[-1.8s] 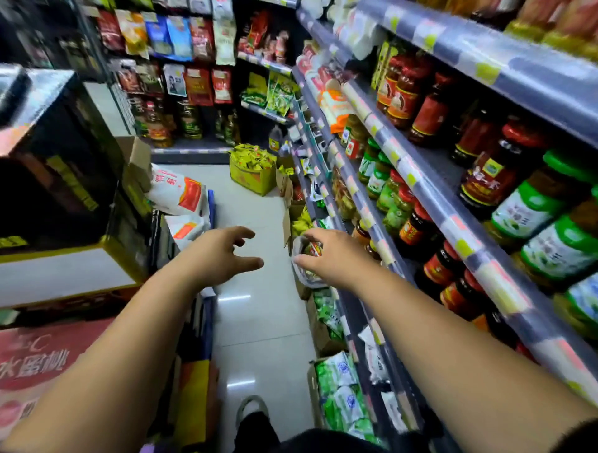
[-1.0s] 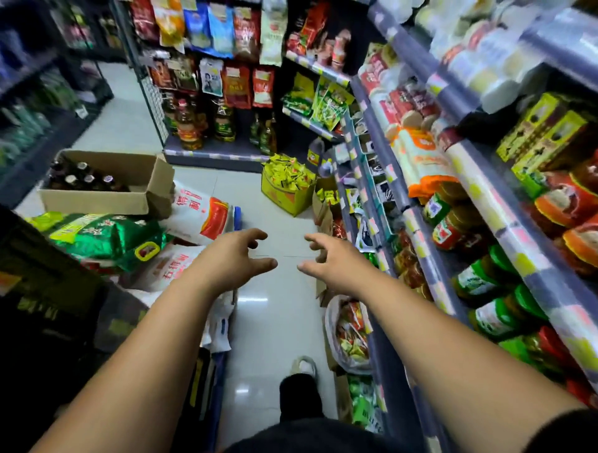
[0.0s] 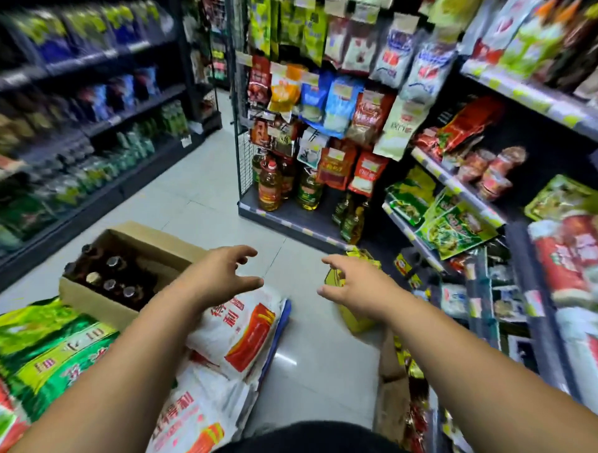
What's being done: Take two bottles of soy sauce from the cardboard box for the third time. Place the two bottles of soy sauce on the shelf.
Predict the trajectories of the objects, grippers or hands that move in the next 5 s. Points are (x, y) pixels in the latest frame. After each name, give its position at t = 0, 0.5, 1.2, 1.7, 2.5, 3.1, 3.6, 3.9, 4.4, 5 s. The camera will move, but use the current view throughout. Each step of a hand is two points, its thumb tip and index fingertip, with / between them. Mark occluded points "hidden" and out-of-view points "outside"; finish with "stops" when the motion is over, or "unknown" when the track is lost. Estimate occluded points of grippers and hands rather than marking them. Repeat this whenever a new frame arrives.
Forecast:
white-label soy sauce bottle: (136, 297) (136, 297) (136, 297) (136, 297) (143, 293) (148, 287) (139, 227) (214, 216) (466, 323) outside
yellow-label soy sauce bottle: (116, 290) (116, 290) (116, 290) (116, 290) (123, 289) (132, 279) (124, 212) (178, 209) (397, 314) outside
left hand: (262, 281)/(256, 251) (248, 211)/(228, 199) (183, 224)/(152, 232) (158, 237)/(131, 255) (140, 286)/(116, 302) (142, 284)/(121, 290) (127, 228)/(96, 224) (200, 215)/(178, 199) (489, 338)/(507, 348) outside
right hand: (317, 289)/(322, 255) (283, 199)/(274, 182) (194, 204)/(171, 196) (157, 222)/(128, 223) (123, 287)/(98, 290) (129, 272)/(109, 278) (115, 203)/(83, 202) (169, 198)/(133, 194) (400, 312)/(414, 335) outside

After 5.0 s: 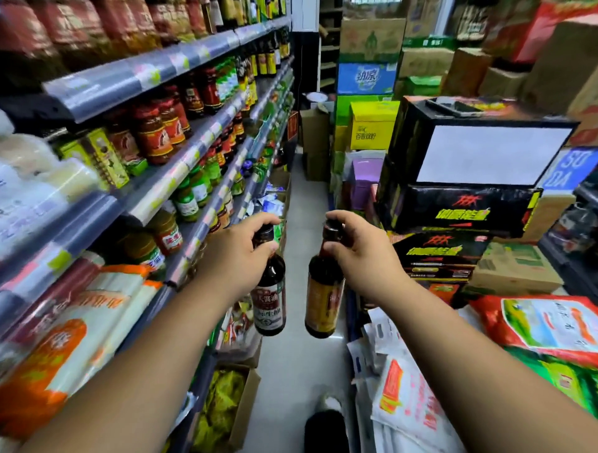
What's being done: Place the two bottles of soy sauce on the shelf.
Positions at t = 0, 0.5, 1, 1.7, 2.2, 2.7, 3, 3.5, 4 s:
white-label soy sauce bottle: (268, 288) (289, 155) (284, 106) (288, 79) (281, 61) (275, 53) (272, 55) (268, 59) (265, 62)
yellow-label soy sauce bottle: (324, 288) (317, 150) (302, 104) (304, 72) (293, 58) (281, 48) (277, 52) (271, 56) (269, 57)
left hand: (276, 241)/(280, 220) (291, 128)/(292, 116) (287, 86)/(287, 76) (289, 65)/(288, 59) (282, 50)/(280, 44) (275, 47)/(272, 38) (271, 48)/(267, 39) (266, 51)/(261, 44) (266, 63)/(256, 42)
right hand: (327, 245)/(326, 214) (314, 131)/(310, 114) (301, 91)/(301, 78) (302, 63)/(301, 55) (290, 52)/(289, 43) (279, 45)/(277, 36) (274, 48)/(270, 39) (266, 51)/(262, 43) (267, 61)/(260, 42)

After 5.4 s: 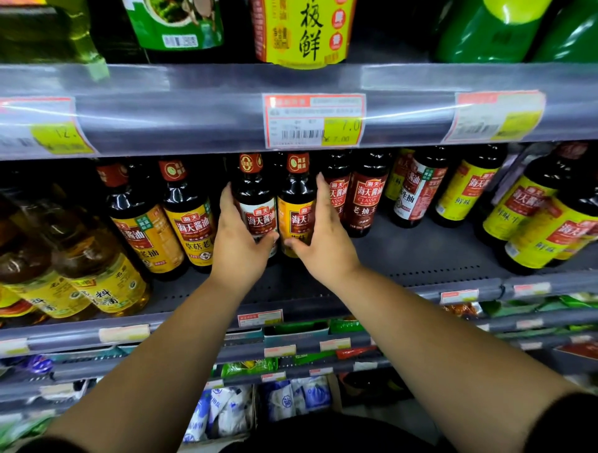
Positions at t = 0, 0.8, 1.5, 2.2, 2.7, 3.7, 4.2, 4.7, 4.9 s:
left hand: (277, 235)/(232, 182) (268, 266)/(223, 190) (131, 331)/(125, 285) outside unknown
right hand: (287, 240)/(321, 175) (287, 268)/(315, 210) (183, 324)/(176, 254) outside unknown

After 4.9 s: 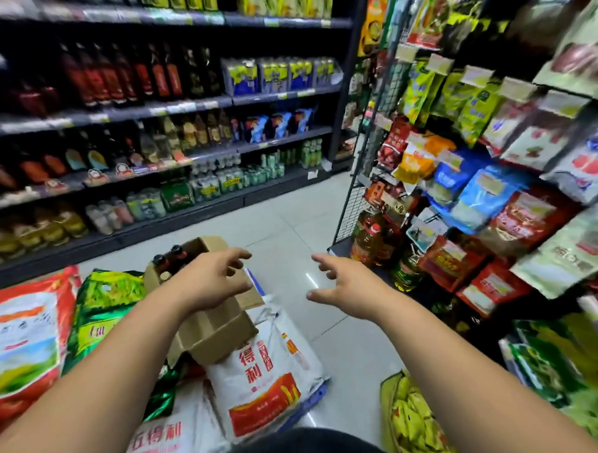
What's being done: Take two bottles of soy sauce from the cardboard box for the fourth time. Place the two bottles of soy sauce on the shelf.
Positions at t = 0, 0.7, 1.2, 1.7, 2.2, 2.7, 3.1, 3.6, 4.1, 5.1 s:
white-label soy sauce bottle: (195, 280) (195, 280) (195, 280) (195, 280) (198, 278) (197, 279) (195, 259) (191, 249) (301, 357) hidden
red-label soy sauce bottle: (182, 257) (182, 257) (182, 257) (182, 257) (188, 261) (192, 258) (197, 228) (214, 211) (295, 257) hidden
left hand: (251, 286)/(251, 256) (226, 277)/(206, 264) (201, 271)/(180, 265) (201, 262)/(176, 262) (191, 271)/(172, 268) (194, 269)/(178, 267) (190, 247)/(171, 240) (173, 219)/(143, 197) (274, 336)/(238, 315) unknown
right hand: (305, 296)/(313, 253) (270, 234)/(252, 217) (227, 244)/(211, 231) (200, 243)/(182, 237) (184, 254)/(163, 252) (192, 253)/(175, 253) (197, 224)/(182, 210) (196, 196)/(168, 170) (262, 253)/(240, 225) unknown

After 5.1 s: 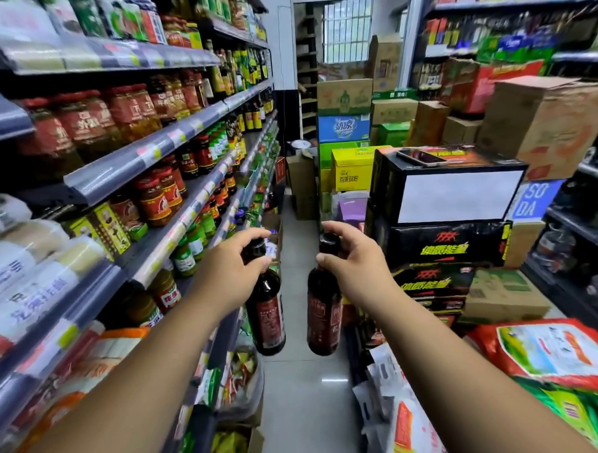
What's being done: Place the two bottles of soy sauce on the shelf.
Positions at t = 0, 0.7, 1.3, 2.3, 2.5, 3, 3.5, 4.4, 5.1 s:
white-label soy sauce bottle: (265, 305) (274, 179) (281, 142) (267, 116) (265, 114) (261, 109) (258, 112) (253, 118) (246, 122)
red-label soy sauce bottle: (324, 304) (302, 178) (301, 140) (278, 113) (273, 113) (266, 111) (260, 110) (255, 118) (249, 122)
left hand: (266, 257)/(271, 233) (275, 157)/(276, 142) (283, 125)/(283, 115) (267, 106)/(266, 98) (265, 105)/(263, 97) (261, 105)/(259, 96) (258, 108)/(254, 100) (254, 121)/(250, 102) (253, 127)/(242, 114)
right hand: (315, 257)/(320, 224) (294, 158)/(294, 141) (297, 126)/(297, 114) (273, 103)/(272, 96) (269, 106)/(267, 98) (263, 106)/(259, 97) (258, 107)/(255, 98) (253, 122)/(252, 104) (252, 129)/(248, 114)

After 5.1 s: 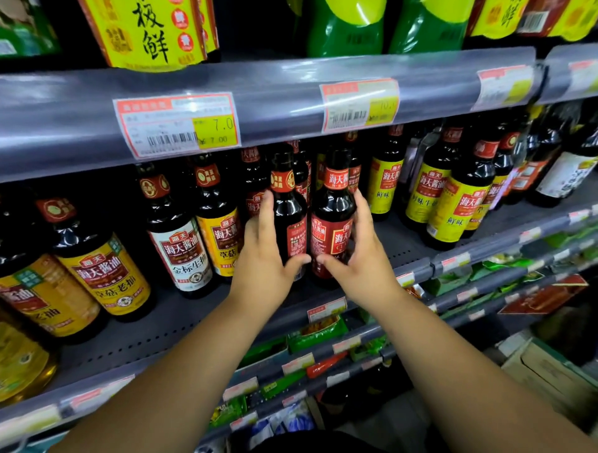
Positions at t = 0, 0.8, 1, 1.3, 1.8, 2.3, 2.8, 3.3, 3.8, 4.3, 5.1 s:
white-label soy sauce bottle: (289, 224) (286, 214) (285, 215) (288, 216) (291, 217) (306, 214) (334, 200) (333, 198) (336, 208) stops
red-label soy sauce bottle: (333, 222) (335, 212) (336, 211) (336, 212) (338, 212) (355, 201) (374, 192) (372, 189) (371, 197) (371, 197) hidden
left hand: (313, 253)/(265, 189) (311, 240)/(260, 187) (307, 247)/(264, 188) (307, 248)/(264, 191) (310, 249)/(267, 188) (327, 243)/(280, 182) (345, 227)/(326, 175) (344, 223)/(323, 175) (334, 237)/(318, 189) (246, 304)/(253, 259) outside
right hand: (319, 255)/(356, 188) (325, 248)/(360, 184) (325, 249)/(361, 185) (325, 249)/(361, 186) (327, 248)/(363, 186) (343, 233)/(379, 176) (363, 225)/(398, 170) (362, 221)/(397, 168) (361, 241)/(387, 190) (282, 318)/(299, 265) outside

